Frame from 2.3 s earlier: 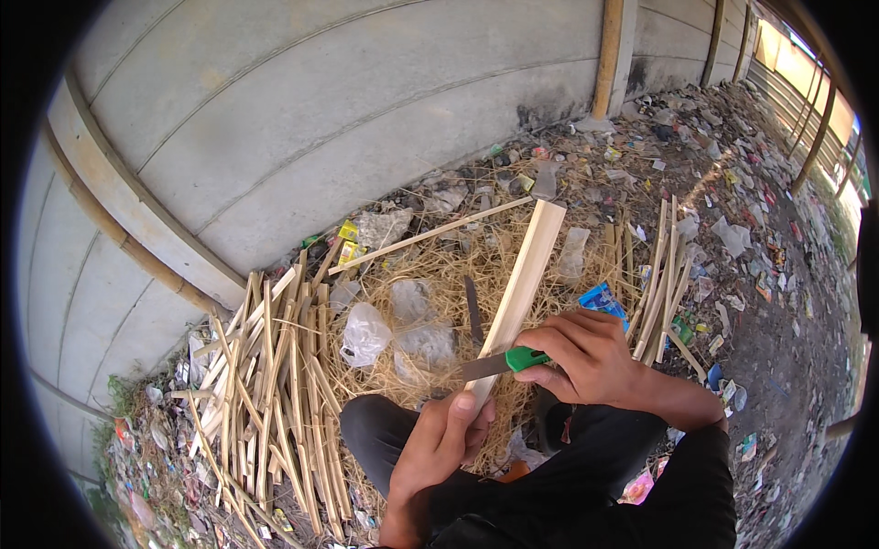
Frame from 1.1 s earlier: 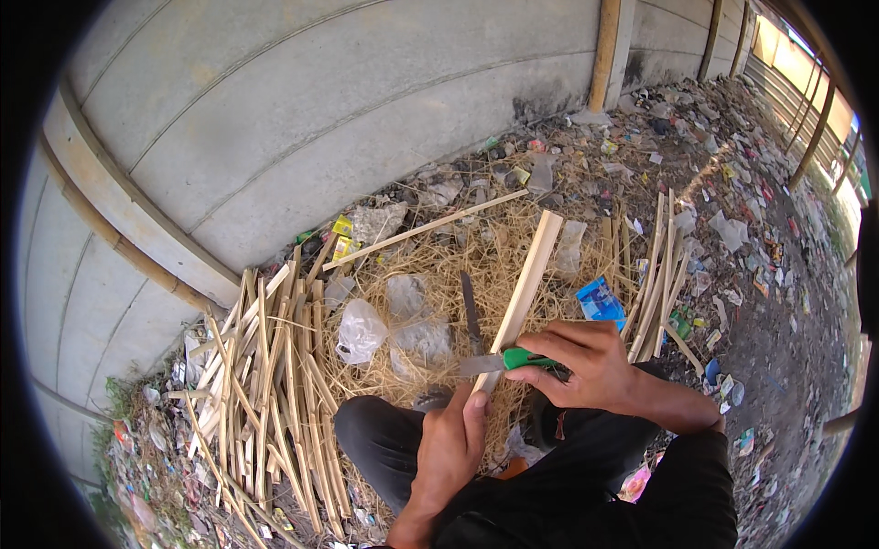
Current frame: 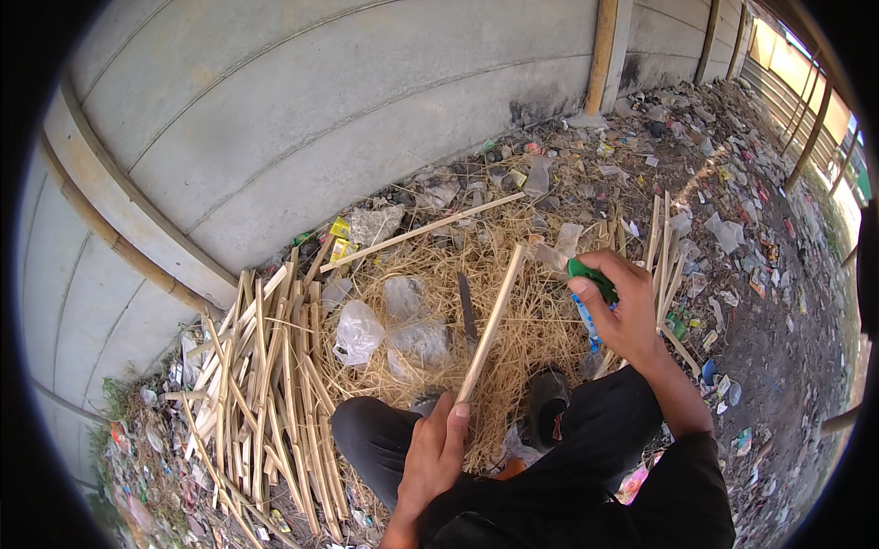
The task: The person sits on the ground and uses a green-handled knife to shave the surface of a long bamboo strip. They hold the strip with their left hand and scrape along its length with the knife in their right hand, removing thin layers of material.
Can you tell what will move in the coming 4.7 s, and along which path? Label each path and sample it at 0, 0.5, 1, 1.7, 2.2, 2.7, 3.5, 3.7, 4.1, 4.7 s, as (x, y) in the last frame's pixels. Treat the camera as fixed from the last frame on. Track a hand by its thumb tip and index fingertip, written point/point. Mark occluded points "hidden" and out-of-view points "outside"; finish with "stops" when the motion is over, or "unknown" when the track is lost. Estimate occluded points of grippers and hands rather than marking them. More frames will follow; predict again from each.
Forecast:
long bamboo strip: (490, 332) (506, 310) (507, 311) (511, 333) (503, 344) (499, 311) (515, 346) (504, 324) (496, 314) (501, 325)
green-handled utility knife: (580, 269) (516, 365) (516, 365) (575, 277) (616, 241) (519, 369) (614, 231) (544, 327) (509, 361) (532, 326)
left hand: (461, 403)/(464, 421) (477, 395)/(475, 399) (477, 396)/(474, 402) (481, 408)/(470, 418) (475, 418)/(471, 423) (491, 402)/(471, 389) (491, 409)/(482, 409) (479, 399)/(483, 407) (472, 391)/(472, 403) (478, 400)/(471, 405)
right hand: (569, 286)/(577, 265) (510, 383)/(518, 352) (511, 382)/(518, 349) (561, 293)/(576, 266) (600, 253)/(612, 234) (514, 387)/(520, 357) (593, 255)/(606, 234) (539, 340)/(549, 310) (506, 379)/(513, 348) (526, 341)/(537, 312)

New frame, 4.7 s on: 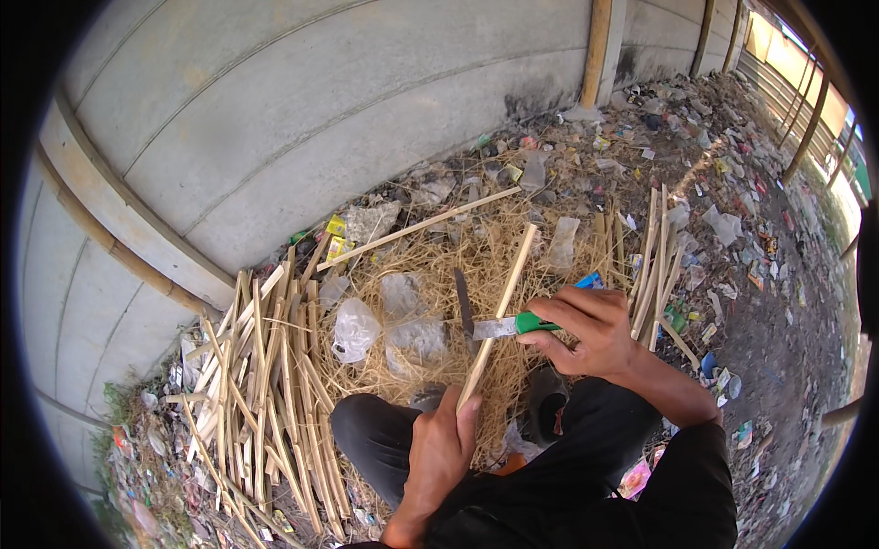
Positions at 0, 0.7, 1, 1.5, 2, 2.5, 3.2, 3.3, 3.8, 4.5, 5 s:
long bamboo strip: (497, 321) (492, 314) (493, 308) (506, 341) (495, 308) (491, 305) (501, 328) (499, 319) (499, 312) (498, 330) (495, 309)
green-handled utility knife: (527, 323) (509, 360) (507, 354) (607, 233) (505, 364) (503, 361) (578, 289) (550, 322) (503, 368) (565, 285) (510, 360)
left hand: (474, 398)/(468, 403) (477, 394)/(457, 396) (480, 390)/(456, 392) (480, 410)/(469, 414) (485, 390)/(458, 388) (477, 389)/(455, 388) (481, 402)/(464, 407) (474, 398)/(463, 401) (472, 396)/(463, 389) (475, 406)/(466, 411) (481, 394)/(458, 394)
right hand: (522, 338)/(532, 309) (505, 376)/(511, 346) (506, 366)/(513, 337) (583, 249)/(594, 230) (504, 377)/(509, 351) (501, 379)/(504, 350) (557, 305)/(567, 278) (536, 337)/(546, 309) (501, 385)/(506, 355) (553, 300)/(565, 275) (507, 377)/(512, 350)

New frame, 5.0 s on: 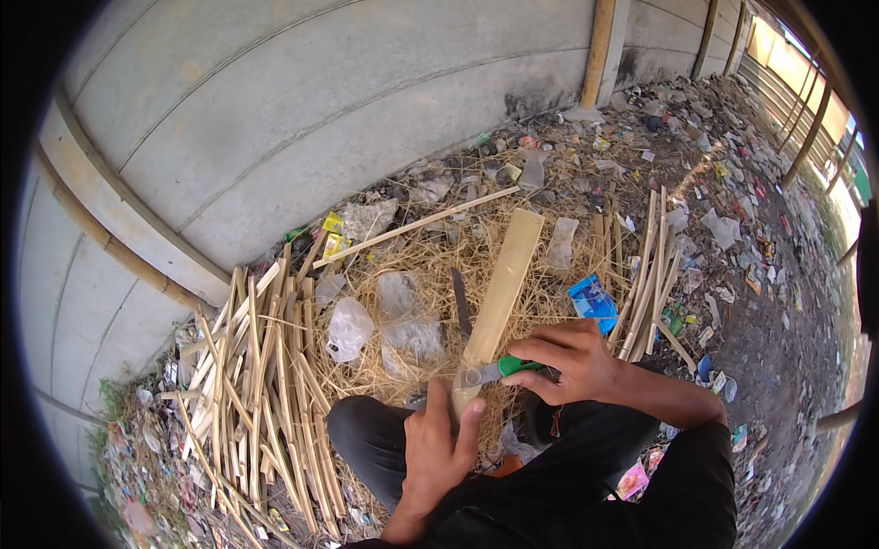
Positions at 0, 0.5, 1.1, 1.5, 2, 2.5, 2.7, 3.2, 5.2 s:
long bamboo strip: (494, 313) (500, 337) (449, 388) (443, 390) (442, 392) (461, 388) (473, 386) (470, 349) (480, 348)
green-handled utility knife: (510, 365) (567, 272) (566, 297) (554, 310) (551, 313) (544, 292) (534, 294) (529, 297) (545, 290)
left hand: (480, 399)/(456, 398) (488, 416)/(464, 415) (427, 400)/(456, 422) (430, 393)/(451, 406) (440, 395)/(456, 407) (457, 399)/(471, 410) (478, 406)/(478, 408) (466, 415)/(453, 420) (475, 425)/(460, 425)
right hand: (506, 382)/(512, 356) (549, 291)/(564, 262) (566, 311)/(558, 283) (555, 318)/(543, 304) (551, 320)/(541, 303) (512, 316)/(506, 307) (498, 324)/(505, 323) (519, 315)/(515, 298) (537, 295)/(545, 273)

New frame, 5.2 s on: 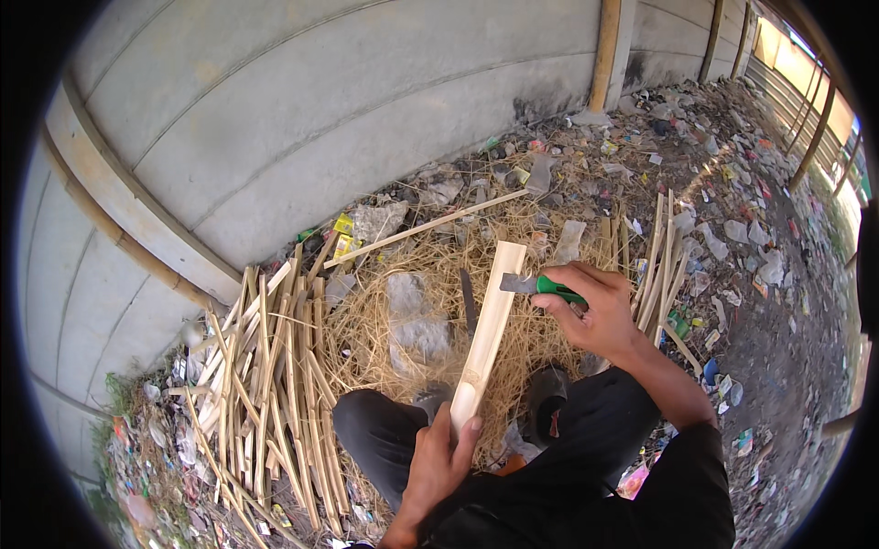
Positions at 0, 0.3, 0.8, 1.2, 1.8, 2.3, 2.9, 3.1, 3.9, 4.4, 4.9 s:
long bamboo strip: (485, 343) (477, 354) (480, 322) (474, 323) (473, 344) (477, 319) (474, 346) (478, 329) (498, 345) (487, 317) (487, 313)
green-handled utility knife: (547, 285) (574, 255) (496, 371) (500, 356) (534, 312) (496, 362) (579, 257) (512, 351) (567, 247) (509, 352) (503, 346)
left hand: (478, 419)/(464, 419) (464, 428)/(459, 429) (465, 401)/(470, 421) (469, 401)/(462, 400) (469, 415)/(454, 416) (477, 399)/(454, 400) (469, 420)/(447, 425) (475, 404)/(449, 413) (489, 423)/(462, 421) (481, 394)/(455, 402) (483, 388)/(453, 393)
right hand: (539, 291)/(546, 269) (563, 264)/(567, 246) (492, 390)/(494, 361) (495, 371)/(502, 345) (523, 329)/(529, 303) (493, 379)/(501, 356) (563, 270)/(570, 255) (507, 366)/(513, 343) (556, 253)/(566, 238) (504, 367)/(510, 344) (495, 362)/(503, 340)

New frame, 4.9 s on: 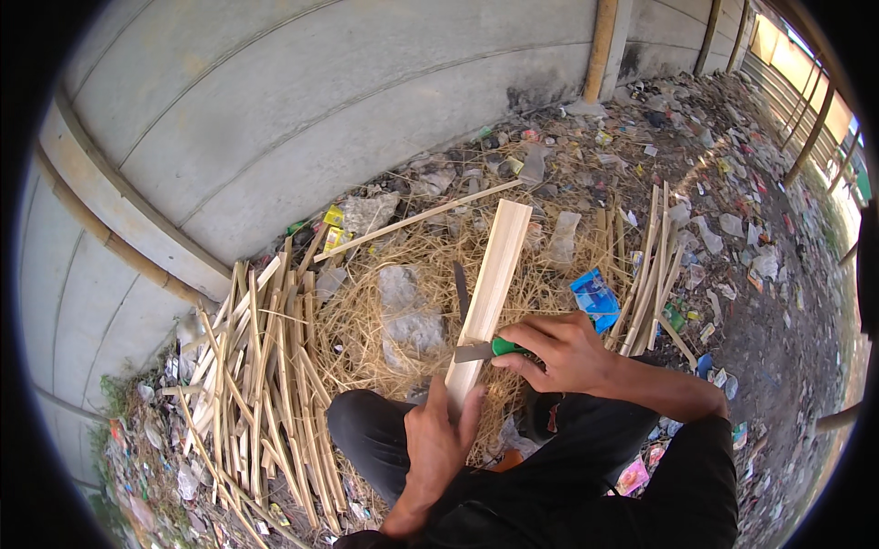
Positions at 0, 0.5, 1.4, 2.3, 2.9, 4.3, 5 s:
long bamboo strip: (485, 310) (502, 353) (482, 319) (477, 317) (461, 348) (447, 363) (492, 325)
green-handled utility knife: (503, 346) (581, 225) (513, 320) (493, 362) (564, 245) (554, 293) (536, 285)
left hand: (481, 389)/(451, 393) (488, 427)/(458, 428) (477, 396)/(449, 406) (472, 395)/(464, 378) (458, 414)/(455, 413) (458, 385)/(456, 391) (500, 374)/(467, 367)
right hand: (495, 363)/(503, 339) (566, 235)/(576, 221) (505, 331)/(513, 310) (490, 381)/(495, 355) (555, 254)/(560, 229) (539, 302)/(534, 266) (503, 307)/(509, 312)

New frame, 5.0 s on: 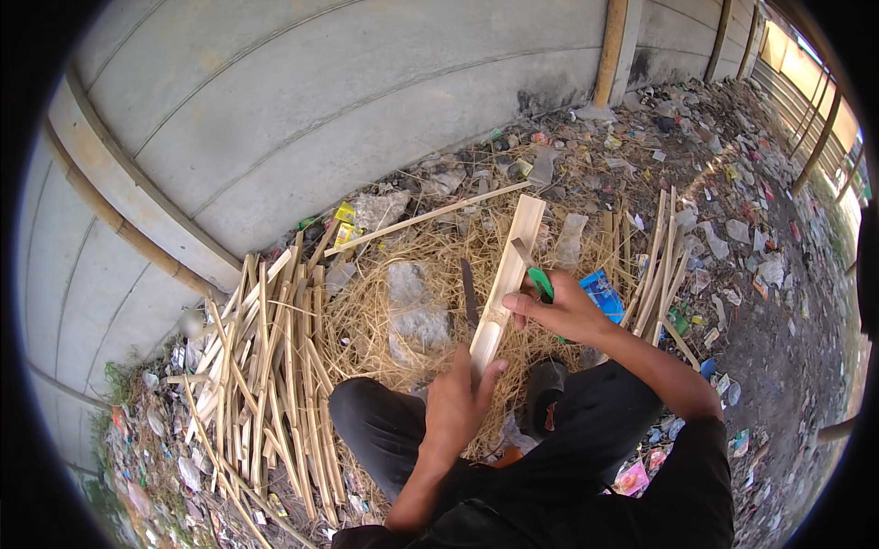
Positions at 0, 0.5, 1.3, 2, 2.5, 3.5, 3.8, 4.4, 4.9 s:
long bamboo strip: (494, 316) (515, 304) (543, 269) (523, 226) (549, 237) (557, 250) (561, 257) (554, 251) (552, 267)
green-handled utility knife: (538, 277) (622, 194) (665, 207) (509, 373) (513, 369) (555, 326) (578, 315) (508, 387) (531, 365)
left hand: (501, 364)/(469, 358) (437, 441)/(426, 420) (421, 429)/(427, 434) (458, 385)/(472, 389) (480, 395)/(471, 364) (484, 402)/(470, 371) (477, 418)/(468, 389) (482, 416)/(463, 384) (477, 426)/(458, 397)
right hand: (506, 298)/(512, 303) (599, 172)/(593, 187) (666, 133)/(648, 144) (498, 392)/(503, 360) (500, 389)/(513, 358) (535, 343)/(551, 321) (555, 329)/(569, 306) (493, 402)/(506, 376) (518, 376)/(530, 356)

